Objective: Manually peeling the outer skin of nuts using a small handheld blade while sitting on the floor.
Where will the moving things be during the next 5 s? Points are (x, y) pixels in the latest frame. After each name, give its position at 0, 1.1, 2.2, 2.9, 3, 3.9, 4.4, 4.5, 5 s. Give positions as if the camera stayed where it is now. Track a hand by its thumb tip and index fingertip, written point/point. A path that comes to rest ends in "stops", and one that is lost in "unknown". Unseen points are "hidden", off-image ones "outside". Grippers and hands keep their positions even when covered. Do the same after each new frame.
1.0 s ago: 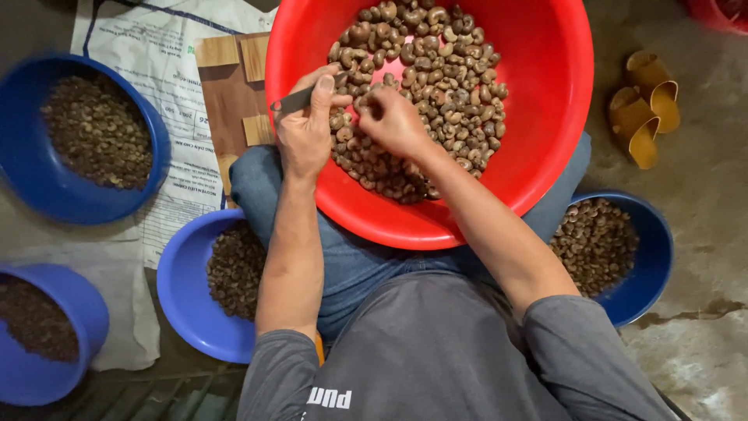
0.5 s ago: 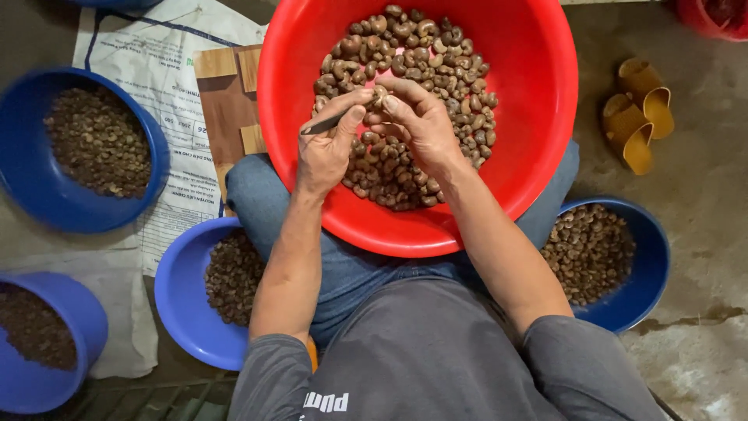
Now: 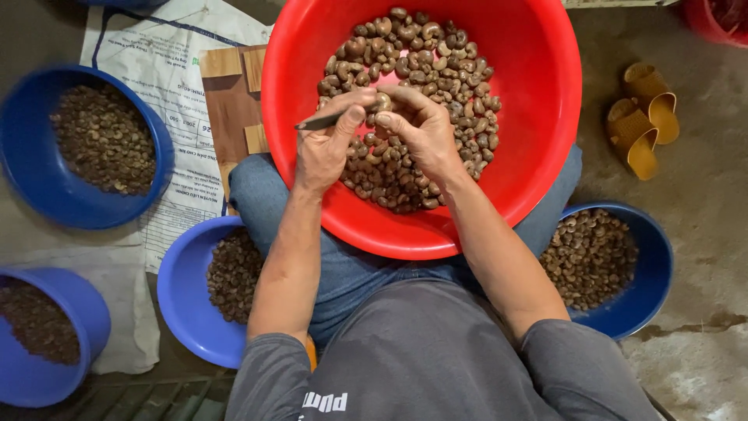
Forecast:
small metal peeling blade: (330, 118) (339, 115) (322, 114) (308, 110) (307, 110) (324, 108) (339, 112) (342, 113) (334, 115)
left hand: (364, 107)/(376, 97) (366, 106)/(375, 98) (346, 103)/(359, 91) (324, 96)/(337, 85) (323, 95)/(338, 83) (346, 98)/(354, 90) (369, 103)/(376, 93) (375, 103)/(382, 93) (360, 105)/(366, 93)
right hand: (379, 115)/(382, 87) (375, 121)/(384, 93) (459, 100)/(452, 88) (623, 225)/(634, 222) (634, 198)/(651, 192) (365, 105)/(366, 95) (381, 90)/(368, 85) (375, 95)/(364, 89) (376, 97)/(370, 87)

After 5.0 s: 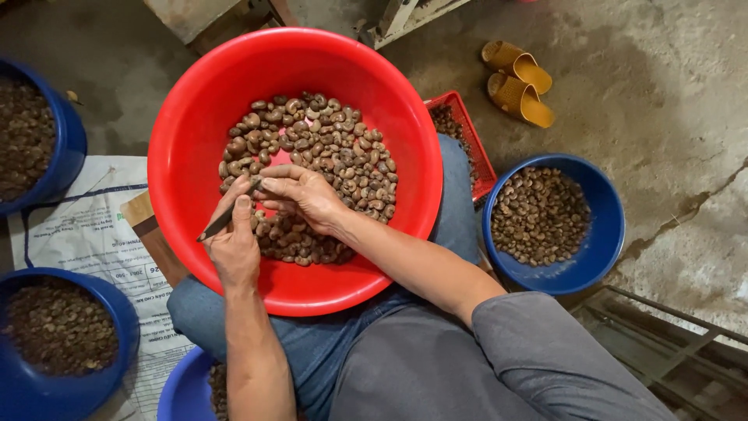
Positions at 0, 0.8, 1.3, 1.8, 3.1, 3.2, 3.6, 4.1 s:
right hand: (269, 180)/(265, 173) (269, 185)/(264, 175) (274, 182)/(270, 171) (274, 180)/(267, 168) (315, 153)/(311, 130) (374, 134)/(372, 115) (555, 177)/(559, 167) (578, 69)/(589, 38)

